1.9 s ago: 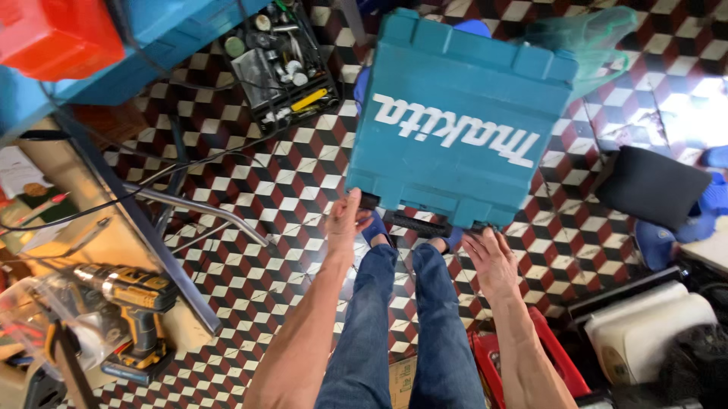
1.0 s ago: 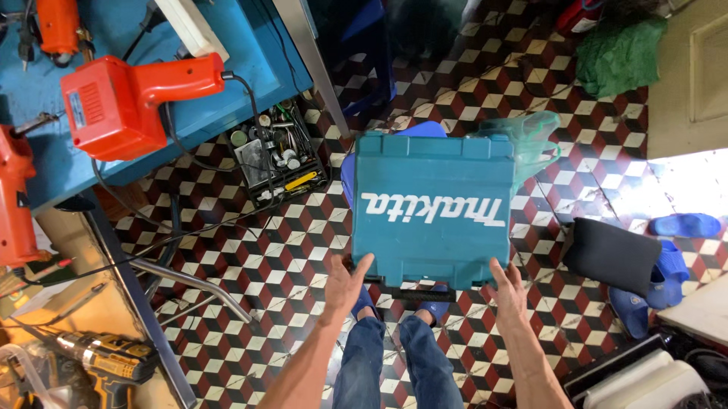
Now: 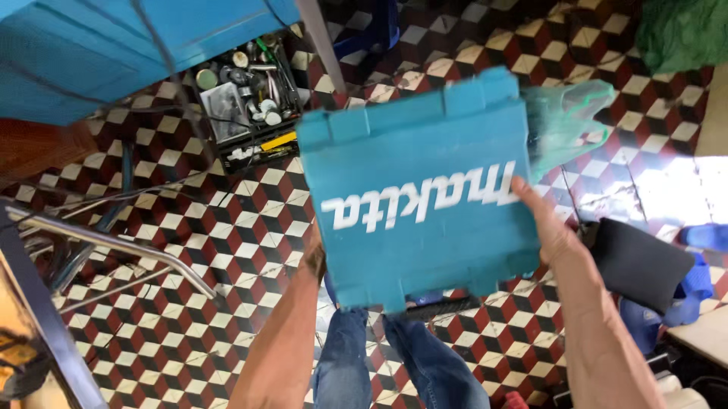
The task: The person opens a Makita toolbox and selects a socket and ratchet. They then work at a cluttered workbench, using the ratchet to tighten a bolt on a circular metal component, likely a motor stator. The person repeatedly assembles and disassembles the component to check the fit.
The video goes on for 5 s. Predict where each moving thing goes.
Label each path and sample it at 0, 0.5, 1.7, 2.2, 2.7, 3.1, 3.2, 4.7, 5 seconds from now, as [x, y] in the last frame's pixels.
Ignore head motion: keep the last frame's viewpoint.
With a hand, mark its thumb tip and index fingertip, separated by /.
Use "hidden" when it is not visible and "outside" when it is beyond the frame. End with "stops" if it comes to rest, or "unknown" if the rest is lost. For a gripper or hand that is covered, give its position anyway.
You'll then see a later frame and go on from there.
teal Makita toolbox: [421, 199] [414, 208] [413, 245] [413, 245] [394, 239] [400, 213] [400, 211] [413, 216] [413, 216]
dark cylindrical socket: hidden hidden [329, 226] [329, 226] [329, 226] [329, 226] [329, 226] [310, 209] [292, 236]
left hand: [319, 192]/[333, 196] [329, 255]/[341, 248] [343, 232]/[333, 225] [368, 284]/[365, 271] [377, 286]/[364, 261] [390, 283]/[379, 267] [393, 282]/[380, 265] [344, 192]/[325, 184] [345, 205]/[328, 199]
right hand: [518, 182]/[503, 189] [489, 240]/[512, 228] [526, 265]/[533, 256] [464, 280]/[474, 260] [481, 213]/[490, 209] [469, 189]/[489, 166] [470, 188]/[492, 158] [417, 240]/[415, 223] [417, 236]/[416, 218]

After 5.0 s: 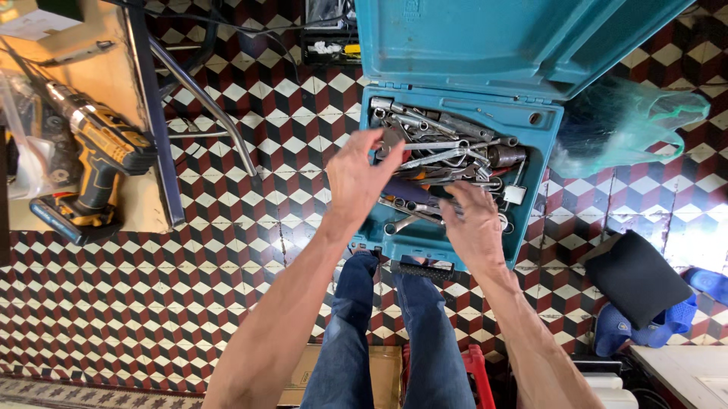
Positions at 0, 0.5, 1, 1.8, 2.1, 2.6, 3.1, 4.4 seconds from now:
dark cylindrical socket: [388, 140] [453, 243] [473, 321] [400, 324] [368, 308] [348, 289] [324, 279] [334, 277]
purple-handled tool: [407, 190] [413, 211] [413, 211] [413, 211] [413, 211] [413, 211] [420, 221] [420, 218]
left hand: [401, 145]/[386, 133] [443, 239]/[435, 202] [443, 281]/[438, 252] [407, 307]/[399, 292] [382, 290]/[380, 284] [352, 273]/[364, 272] [343, 267]/[353, 266] [357, 260]/[365, 264]
right hand: [445, 203]/[450, 187] [468, 216]/[461, 193] [448, 282]/[461, 254] [471, 261]/[476, 245] [484, 228]/[489, 214] [449, 179]/[461, 162] [463, 212]/[468, 200] [470, 213]/[455, 199]

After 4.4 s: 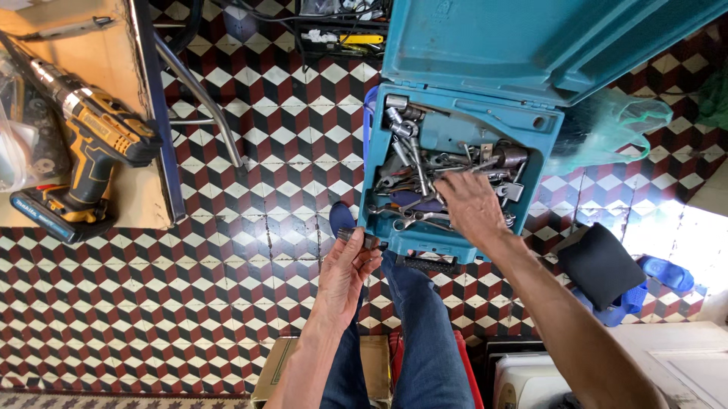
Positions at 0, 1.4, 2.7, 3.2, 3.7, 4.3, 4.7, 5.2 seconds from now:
dark cylindrical socket: [355, 239] [341, 233] [328, 231] [338, 230] [270, 277] [71, 405] outside outside
chrome socket: [396, 102] [396, 102] [405, 131] [339, 273] [270, 332] outside outside outside
left hand: [357, 234]/[364, 239] [342, 231]/[350, 229] [323, 231]/[336, 224] [312, 227]/[345, 211] [237, 279]/[277, 256] outside/[66, 374] outside outside
right hand: [455, 195]/[440, 182] [418, 128]/[408, 106] [409, 141]/[417, 121] [361, 264]/[359, 231] [328, 305]/[311, 271] outside/[128, 389] outside outside

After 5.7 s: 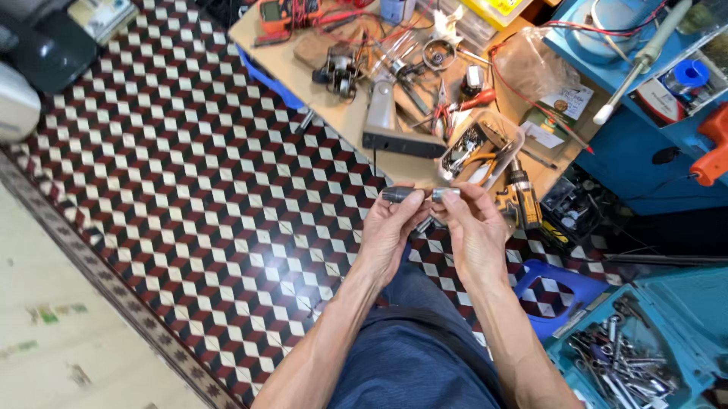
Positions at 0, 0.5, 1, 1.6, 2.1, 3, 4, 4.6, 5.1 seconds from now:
dark cylindrical socket: [398, 194] [378, 132] [366, 96] [336, 76] [272, 37] [367, 2] [344, 28] [350, 27] outside
chrome socket: [444, 195] [411, 128] [398, 102] [367, 88] [377, 88] [368, 66] [380, 48] [374, 48] [362, 13]
left hand: [413, 196]/[412, 186] [389, 137]/[388, 122] [381, 108]/[380, 83] [348, 79]/[349, 73] [285, 34]/[283, 41] outside [347, 32]/[349, 22] [349, 34]/[357, 20] [347, 15]/outside
right hand: [450, 197]/[454, 186] [421, 130]/[417, 119] [402, 111]/[409, 92] [372, 90]/[375, 81] [388, 86]/[377, 90] [369, 65]/[371, 70] [387, 52]/[386, 52] [375, 47]/[382, 53] [359, 17]/[369, 21]

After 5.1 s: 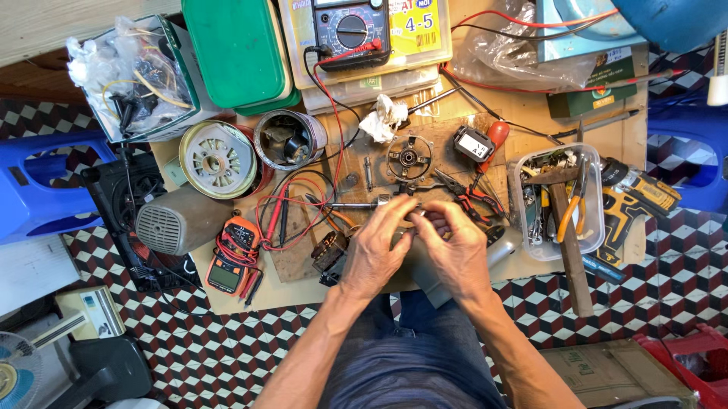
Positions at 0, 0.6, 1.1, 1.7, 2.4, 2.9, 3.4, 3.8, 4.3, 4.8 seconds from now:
chrome socket: [416, 212] [395, 176] [410, 183] [403, 176] [405, 177] [398, 175] [405, 175] [404, 146] stops
left hand: [409, 235]/[411, 201] [390, 182]/[398, 169] [418, 196]/[415, 168] [411, 189]/[407, 162] [388, 173]/[401, 170] [385, 171]/[395, 175] [390, 171]/[395, 165] [412, 153]/[407, 134] stops
right hand: [416, 218]/[425, 204] [459, 232]/[464, 217] [460, 228]/[465, 214] [457, 229]/[462, 215] [455, 226]/[459, 213] [455, 225]/[458, 212] [455, 226]/[458, 212] [460, 229]/[463, 217] stops

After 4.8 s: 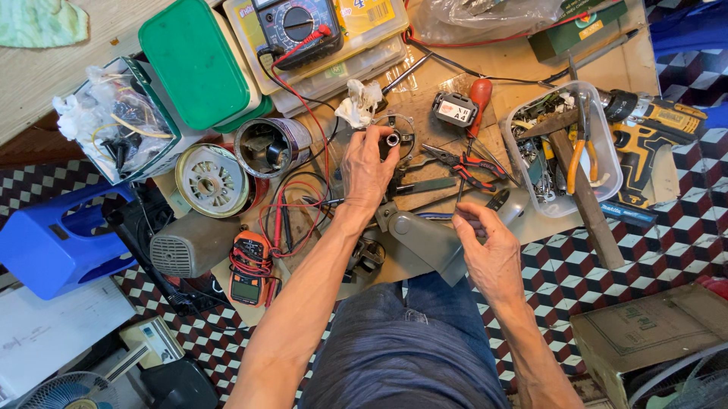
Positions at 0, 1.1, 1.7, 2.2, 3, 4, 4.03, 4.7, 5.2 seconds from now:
chrome socket: [391, 141] [380, 133] [347, 109] stops
chrome socket: hidden hidden hidden hidden outside outside outside outside [405, 372]
left hand: [395, 147]/[385, 132] [393, 144]/[382, 117] [601, 188]/[595, 187] outside outside outside outside outside [418, 379]/[400, 363]
right hand: [457, 220]/[460, 206] [452, 210]/[457, 195] [642, 211]/[621, 217] outside outside outside outside outside [411, 230]/[406, 204]

